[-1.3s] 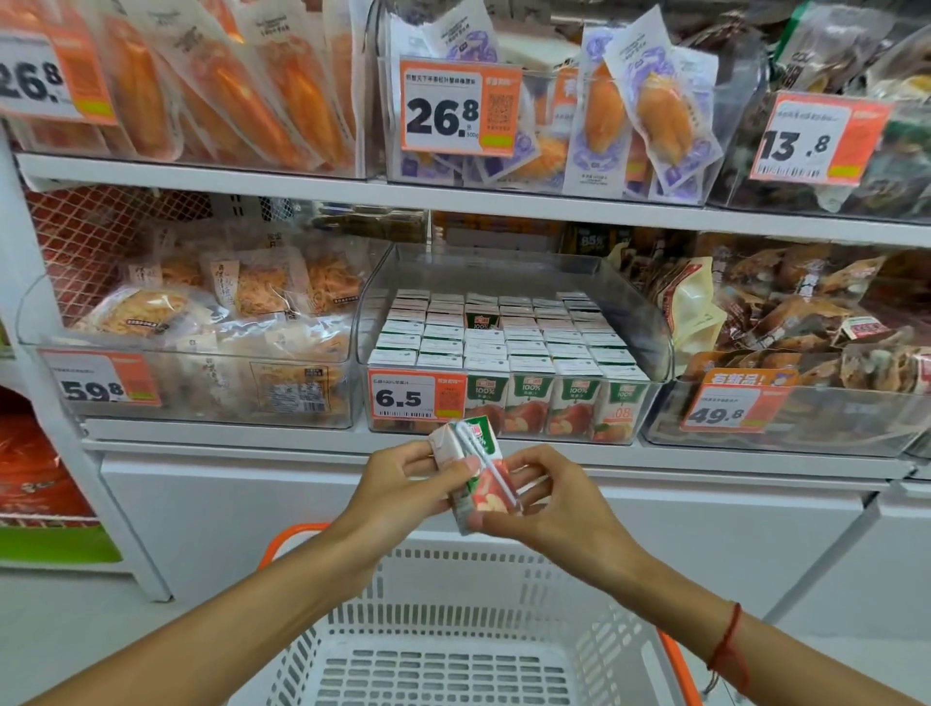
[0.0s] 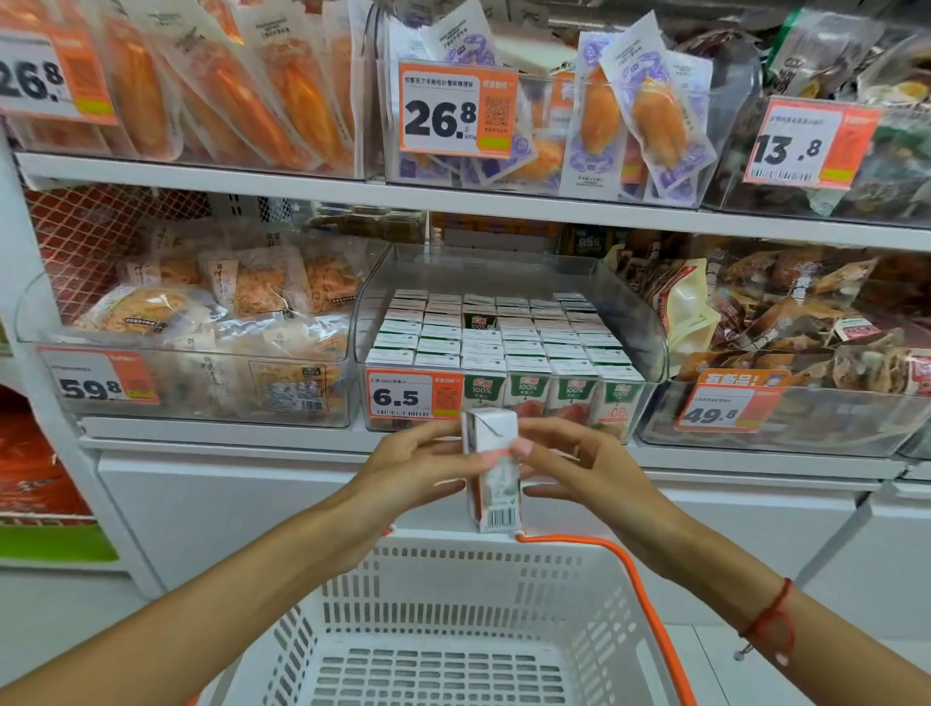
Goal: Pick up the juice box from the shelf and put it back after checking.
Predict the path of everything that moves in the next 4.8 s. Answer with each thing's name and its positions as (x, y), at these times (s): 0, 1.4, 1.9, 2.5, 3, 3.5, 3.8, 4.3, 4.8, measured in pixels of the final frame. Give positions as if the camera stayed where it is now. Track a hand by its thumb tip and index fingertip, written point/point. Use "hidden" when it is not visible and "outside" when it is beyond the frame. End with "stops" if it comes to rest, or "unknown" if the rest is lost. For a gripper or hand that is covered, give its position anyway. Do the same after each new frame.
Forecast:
green and white apple juice box: (493, 470) (494, 489) (476, 470) (478, 443) (512, 411) (463, 285) (461, 288) (484, 306) (486, 323)
left hand: (499, 460)/(499, 430) (484, 453)/(478, 494) (478, 439)/(475, 468) (471, 435)/(474, 456) (472, 405)/(461, 359) (445, 283)/(425, 271) (455, 282)/(428, 276) (488, 311)/(491, 280) (475, 321)/(487, 317)
right hand: (518, 444)/(498, 424) (511, 446)/(494, 461) (480, 479)/(495, 450) (490, 478)/(498, 422) (548, 395)/(511, 420) (537, 336)/(532, 332) (538, 349)/(529, 347) stops

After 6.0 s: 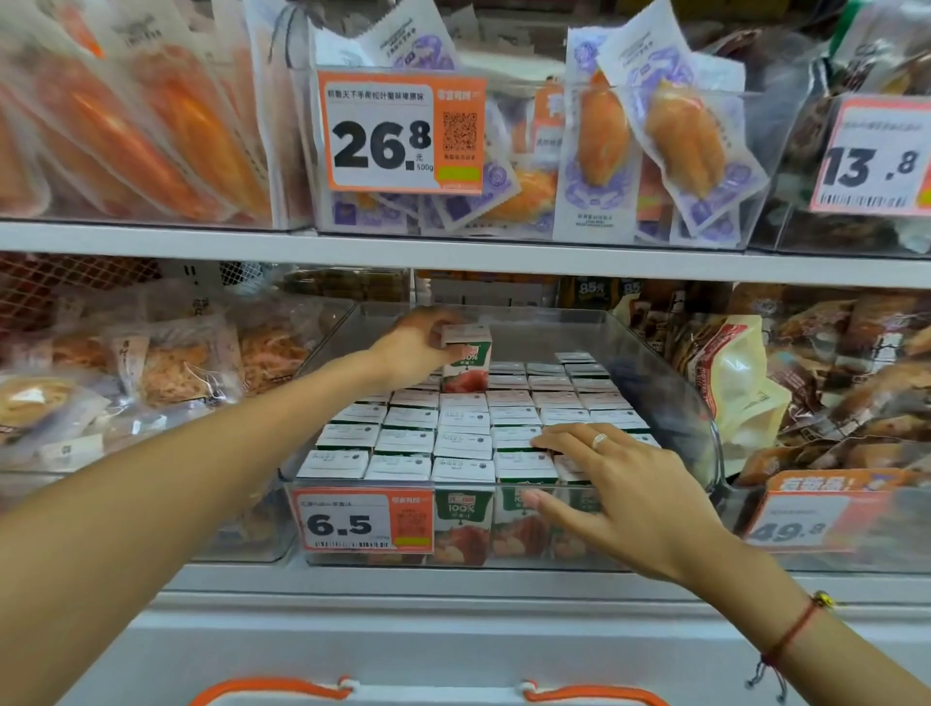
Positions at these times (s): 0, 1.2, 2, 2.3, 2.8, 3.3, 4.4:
green and white apple juice box: (465, 357) (457, 668) (419, 678) (442, 662) (438, 638) (433, 608) (444, 614)
left hand: (471, 349)/(466, 321) (404, 628)/(419, 608) (434, 635)/(405, 607) (430, 635)/(439, 608) (427, 635)/(415, 618) (397, 606)/(405, 599) outside/(437, 568)
right hand: (526, 486)/(533, 447) (466, 628)/(438, 641) outside/(406, 666) outside/(431, 635) outside/(461, 632) (443, 696)/(445, 635) (476, 695)/(460, 596)

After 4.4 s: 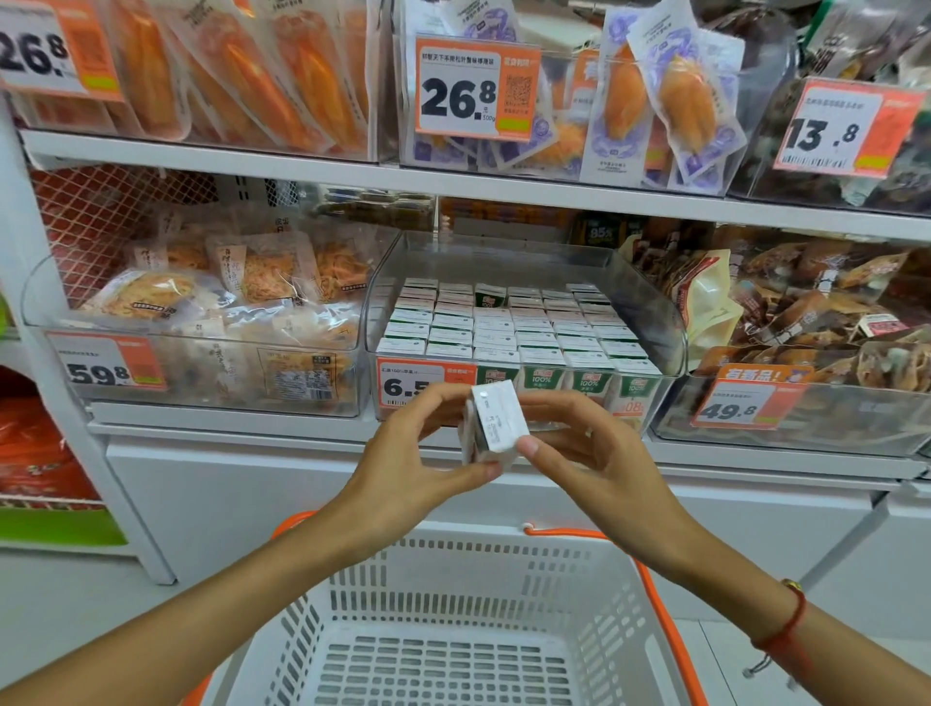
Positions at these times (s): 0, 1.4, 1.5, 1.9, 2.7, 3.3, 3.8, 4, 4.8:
green and white apple juice box: (493, 424) (486, 438) (492, 430) (479, 436) (515, 369) (480, 260) (492, 282) (491, 290) (491, 291)
left hand: (502, 472)/(492, 393) (487, 431)/(462, 421) (492, 424)/(464, 411) (470, 415)/(469, 418) (485, 349)/(485, 346) (476, 254)/(474, 247) (500, 285)/(501, 256) (500, 298)/(495, 283) (489, 289)/(492, 283)
right hand: (521, 443)/(510, 400) (491, 480)/(489, 437) (493, 467)/(498, 423) (486, 496)/(478, 426) (533, 381)/(518, 351) (551, 342)/(542, 341) (550, 376)/(541, 335) stops

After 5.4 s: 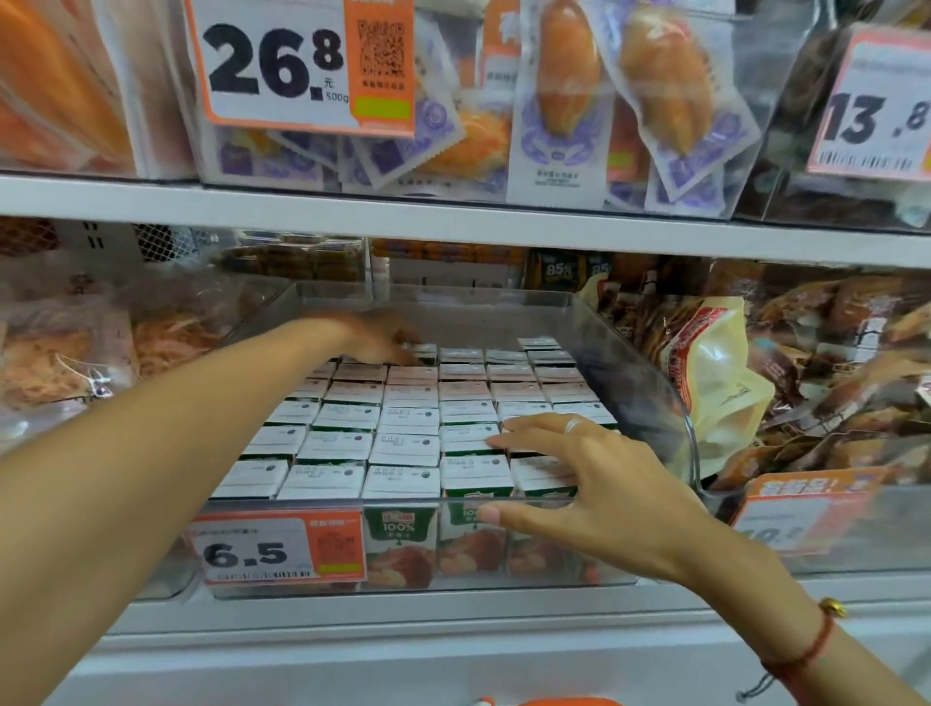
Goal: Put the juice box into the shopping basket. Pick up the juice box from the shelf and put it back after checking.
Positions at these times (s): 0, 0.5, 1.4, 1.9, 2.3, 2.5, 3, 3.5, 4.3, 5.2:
green and white juice box with orange print: hidden (359, 301) hidden hidden outside outside hidden hidden hidden hidden
green and white apple juice box: (474, 531) (474, 531) (474, 531) (474, 531) (474, 531) (474, 531) (474, 531) (474, 531) (480, 449) outside
left hand: (419, 357)/(419, 340) (375, 280)/(363, 270) outside outside outside outside outside (387, 464)/(412, 446) (416, 494)/(420, 464) outside/(384, 654)
right hand: (488, 516)/(480, 432) (484, 522)/(484, 438) outside outside outside outside outside/(646, 685) (497, 453)/(482, 448) (473, 427)/(490, 389) (415, 626)/(413, 563)

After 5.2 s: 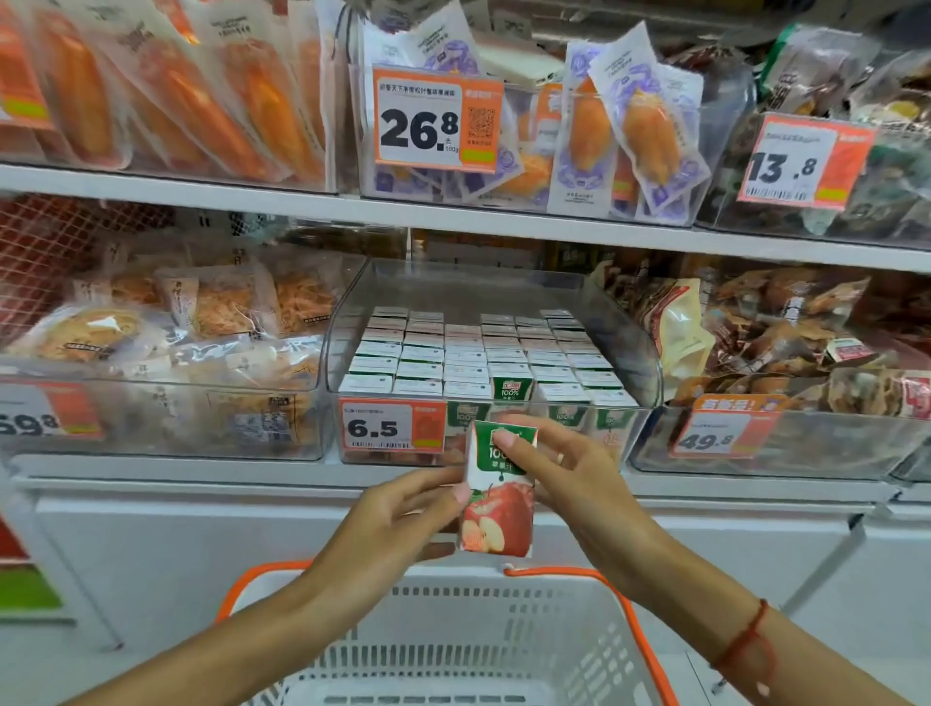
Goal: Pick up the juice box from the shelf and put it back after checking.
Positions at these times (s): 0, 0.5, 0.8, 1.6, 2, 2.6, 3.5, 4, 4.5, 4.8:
green and white apple juice box: (499, 489) (493, 481) (507, 491) (484, 515) (465, 493) (452, 490) (457, 480) (471, 496) (462, 486) (461, 510)
left hand: (466, 491)/(474, 462) (467, 487)/(471, 476) (480, 490)/(484, 469) (462, 477)/(491, 481) (449, 465)/(478, 465) (439, 474)/(451, 460) (466, 529)/(458, 437) (480, 538)/(481, 450) (448, 480)/(433, 406) (447, 469)/(457, 467)
right hand: (498, 437)/(487, 422) (509, 450)/(485, 421) (521, 495)/(494, 464) (496, 485)/(492, 483) (468, 535)/(460, 495) (477, 488)/(468, 475) (502, 494)/(473, 473) (509, 495)/(490, 444) (503, 521)/(488, 431) (486, 532)/(465, 477)

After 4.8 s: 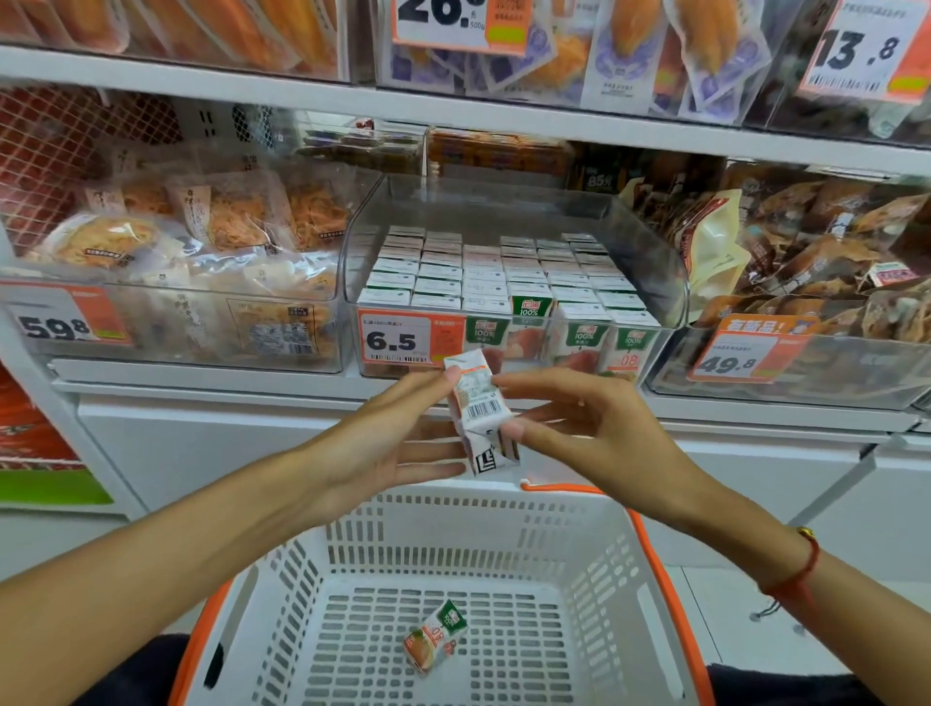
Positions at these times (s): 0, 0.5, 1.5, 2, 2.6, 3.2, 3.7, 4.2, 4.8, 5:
green and white apple juice box: (480, 412) (492, 444) (518, 357) (542, 259) (535, 340) (532, 349) stops
green and white apple juice box: (529, 317) (529, 317) (529, 317) (529, 317) (529, 317) (529, 317) (529, 317) (531, 297) (544, 247) (542, 238)
left hand: (467, 373)/(475, 377) (477, 408)/(471, 462) (507, 330)/(498, 335) (544, 251)/(534, 225) (557, 309)/(548, 303) (550, 310)/(543, 309) (543, 297)/(546, 290) (529, 307)/(520, 284) (543, 229)/(539, 211) (516, 201)/(511, 194)
right hand: (505, 428)/(485, 380) (519, 411)/(493, 419) (515, 400)/(528, 326) (590, 337)/(579, 305) (600, 335)/(584, 304) (598, 337)/(591, 308) (602, 341)/(594, 311) (614, 357)/(610, 324) (609, 354)/(606, 312) (610, 331)/(605, 293)

